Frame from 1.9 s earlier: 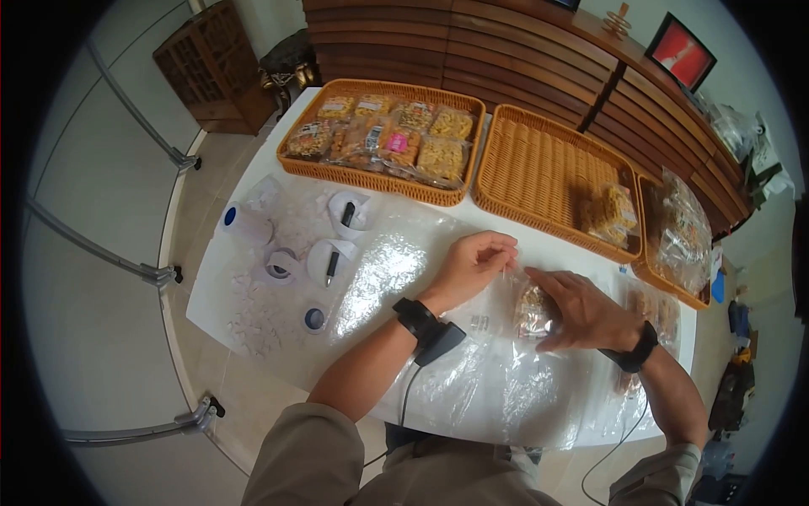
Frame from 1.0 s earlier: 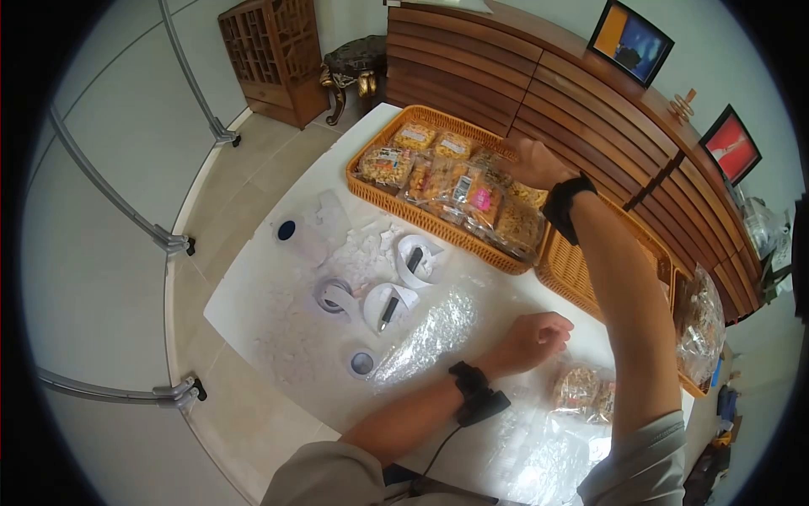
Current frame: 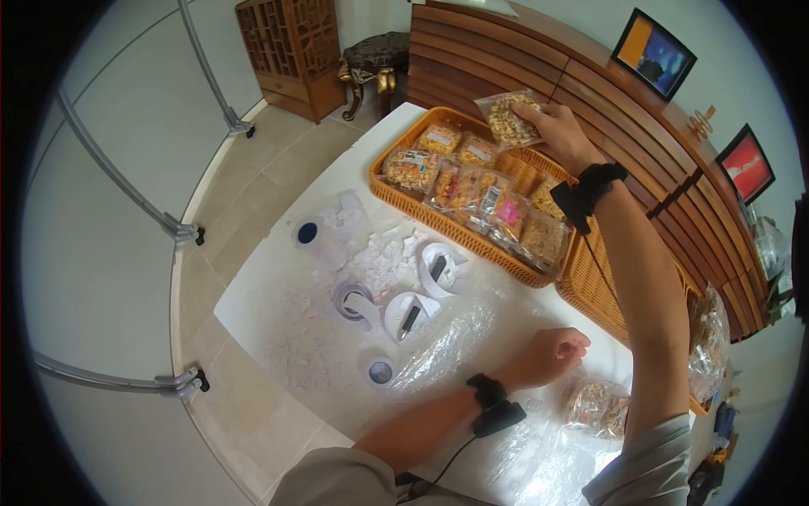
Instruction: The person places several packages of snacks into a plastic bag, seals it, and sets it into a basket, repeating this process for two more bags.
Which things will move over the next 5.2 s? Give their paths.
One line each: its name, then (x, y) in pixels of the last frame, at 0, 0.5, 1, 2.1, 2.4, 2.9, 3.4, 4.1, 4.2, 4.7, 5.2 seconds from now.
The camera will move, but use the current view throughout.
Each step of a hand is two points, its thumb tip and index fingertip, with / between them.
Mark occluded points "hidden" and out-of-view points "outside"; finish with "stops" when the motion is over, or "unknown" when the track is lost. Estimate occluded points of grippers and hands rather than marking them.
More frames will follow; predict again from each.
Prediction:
round nut snack pack: (512, 120) (405, 164) (414, 163) (628, 211) (618, 253) (607, 259) (639, 260) (662, 472) (634, 497) outside outside
round nut snack pack with label: (411, 170) (409, 176) (408, 182) (627, 231) hidden hidden hidden hidden hidden hidden hidden
right hand: (511, 109)/(518, 120) (394, 162)/(420, 144) (406, 180)/(429, 140) (618, 230)/(632, 193) (611, 274)/(629, 245) (606, 284)/(627, 254) (638, 286)/(650, 263) (657, 489)/(661, 463) outside/(632, 489) outside outside/(587, 486)

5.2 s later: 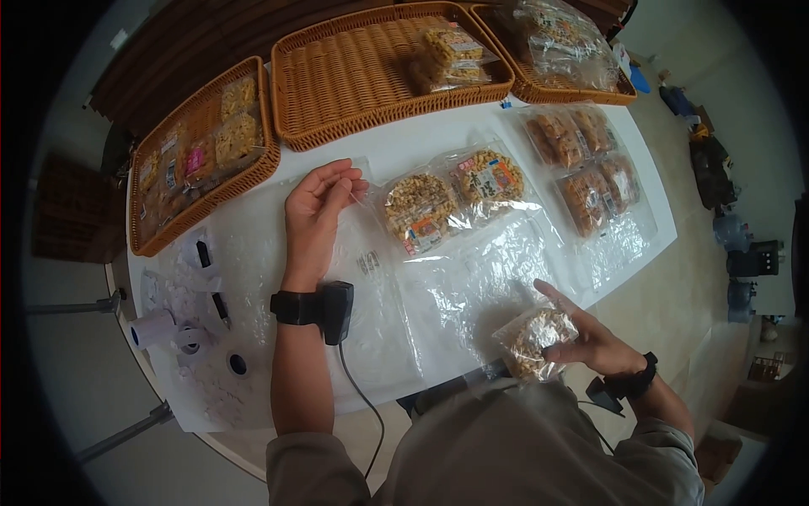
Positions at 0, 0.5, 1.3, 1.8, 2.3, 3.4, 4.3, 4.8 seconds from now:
round nut snack pack: (537, 343) (525, 328) (471, 285) (458, 288) (444, 296) (451, 288) stops
right hand: (544, 357)/(540, 284) (534, 338)/(534, 266) (493, 290)/(477, 269) (486, 285)/(485, 267) (471, 290)/(475, 292) (482, 319)/(478, 266) (510, 348)/(501, 336) (569, 405)/(536, 381)

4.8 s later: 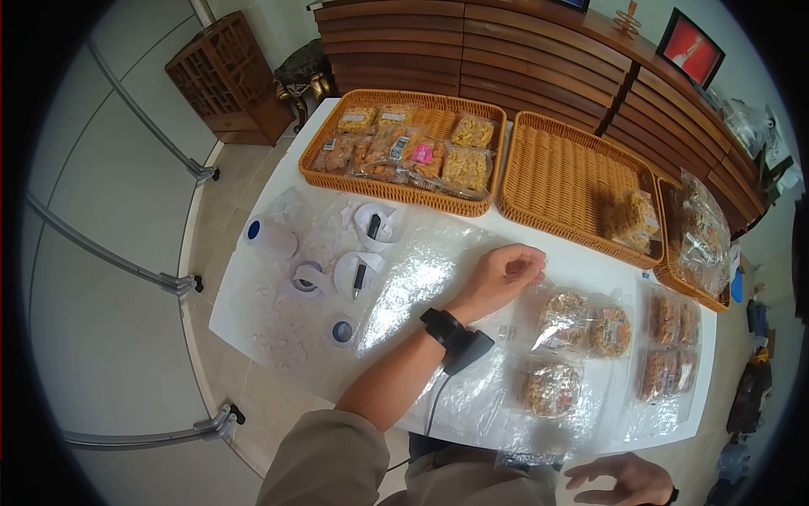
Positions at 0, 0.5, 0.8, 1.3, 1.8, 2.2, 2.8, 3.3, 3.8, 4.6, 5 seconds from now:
stacked yellow snack packs: (635, 215) (635, 215) (635, 215) (635, 215) (635, 215) (637, 218) (631, 199) (629, 217) (632, 215) (641, 462) (574, 488)

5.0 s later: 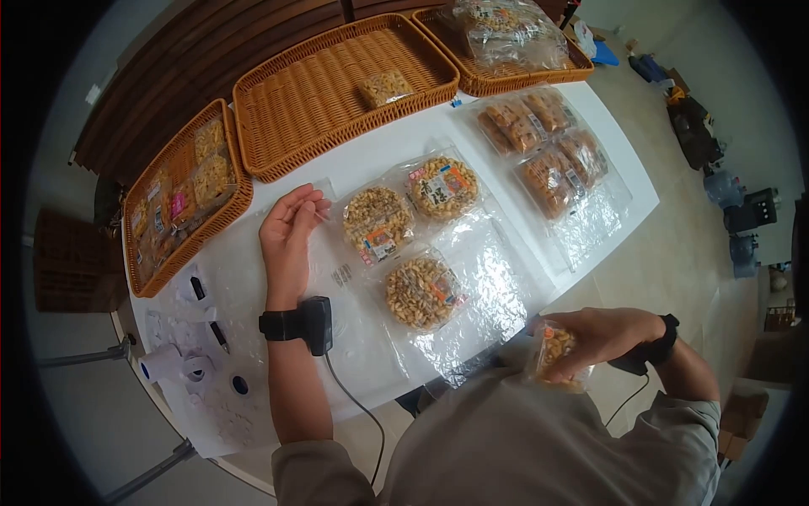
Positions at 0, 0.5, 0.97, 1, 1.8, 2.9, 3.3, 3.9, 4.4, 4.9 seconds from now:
stacked yellow snack packs: (556, 354) (524, 336) (521, 324) (519, 327) (508, 318) (496, 293) (489, 285) (477, 278) (474, 266) (467, 251)
right hand: (551, 380)/(536, 334) (528, 356)/(519, 271) (536, 312)/(533, 271) (536, 314)/(530, 273) (529, 303)/(529, 259) (516, 290)/(502, 286) (509, 286)/(495, 279) (499, 291)/(488, 282) (507, 283)/(499, 268) (517, 269)/(505, 248)

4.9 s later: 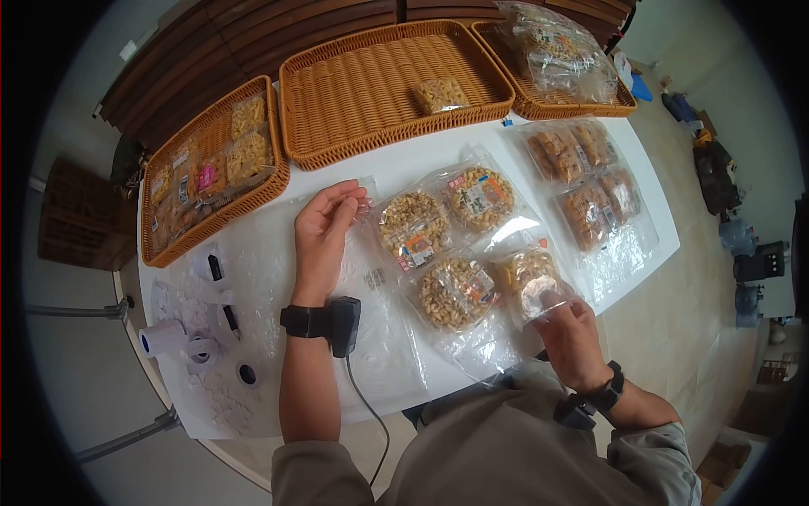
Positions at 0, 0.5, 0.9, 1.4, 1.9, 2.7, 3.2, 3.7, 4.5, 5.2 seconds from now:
stacked yellow snack packs: (531, 280) (523, 261) (531, 250) stops
right hand: (552, 297)/(541, 275) (553, 288)/(542, 276) (559, 291)/(549, 281) (572, 295)/(558, 284) (578, 282)/(556, 276) (574, 273)/(548, 268) (579, 270)/(553, 271) (603, 286)/(594, 307) (577, 335)/(575, 302) (594, 292)/(598, 256)

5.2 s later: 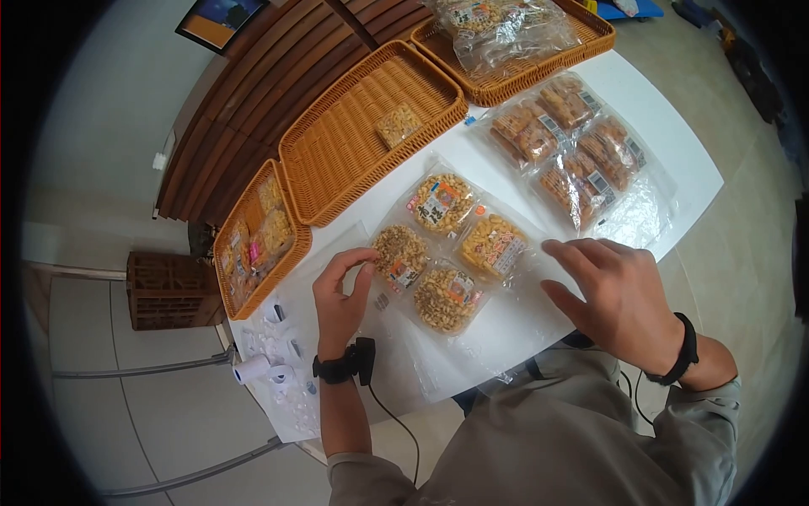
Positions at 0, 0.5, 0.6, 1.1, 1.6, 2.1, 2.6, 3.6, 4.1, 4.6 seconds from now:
left hand: (367, 266)/(369, 254) (310, 256)/(313, 240) (300, 256)/(302, 240) (327, 260)/(329, 245) (298, 259)/(299, 244) (274, 273)/(275, 257) (326, 303)/(323, 285) (372, 272)/(363, 243) stops
right hand: (555, 291)/(548, 251) (515, 262)/(506, 237) (517, 267)/(505, 238) (541, 323)/(528, 299) (437, 411)/(403, 392) (433, 399)/(409, 380) (426, 406)/(404, 389) (548, 318)/(537, 301) (552, 287)/(547, 266) (515, 303)/(535, 247)

